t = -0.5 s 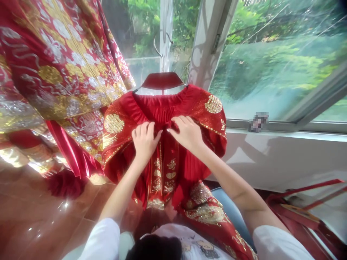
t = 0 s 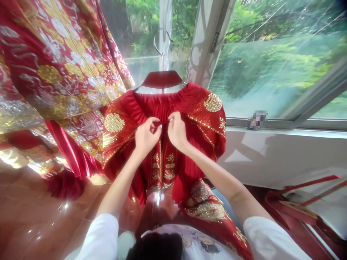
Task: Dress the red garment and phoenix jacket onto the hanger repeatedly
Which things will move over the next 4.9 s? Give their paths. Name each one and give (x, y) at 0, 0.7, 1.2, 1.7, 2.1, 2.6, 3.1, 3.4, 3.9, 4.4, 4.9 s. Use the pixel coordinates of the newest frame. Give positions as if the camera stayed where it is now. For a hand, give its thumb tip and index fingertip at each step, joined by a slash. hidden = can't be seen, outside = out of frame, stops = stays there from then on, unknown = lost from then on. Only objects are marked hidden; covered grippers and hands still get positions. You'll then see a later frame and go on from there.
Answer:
red pleated garment with gold embroidery and drawstring: (164, 143) (164, 140) (165, 140) (165, 139) (166, 140) (165, 139) (166, 140) (166, 140) (166, 140) (166, 139) (169, 136)
left hand: (159, 127)/(159, 123) (136, 119)/(139, 120) (168, 110)/(166, 114) (162, 118)/(163, 120) (162, 119)/(163, 118) (159, 119)/(161, 119) (158, 108)/(157, 112) (156, 115)/(150, 123) (153, 114)/(145, 120) (133, 100)/(133, 92) (132, 95)/(131, 104)
right hand: (173, 120)/(170, 120) (182, 124)/(176, 108) (170, 111)/(167, 87) (168, 115)/(162, 93) (168, 118)/(169, 93) (171, 115)/(173, 94) (178, 107)/(178, 91) (182, 110)/(180, 93) (184, 103)/(181, 97) (209, 93)/(203, 91) (207, 86)/(203, 92)

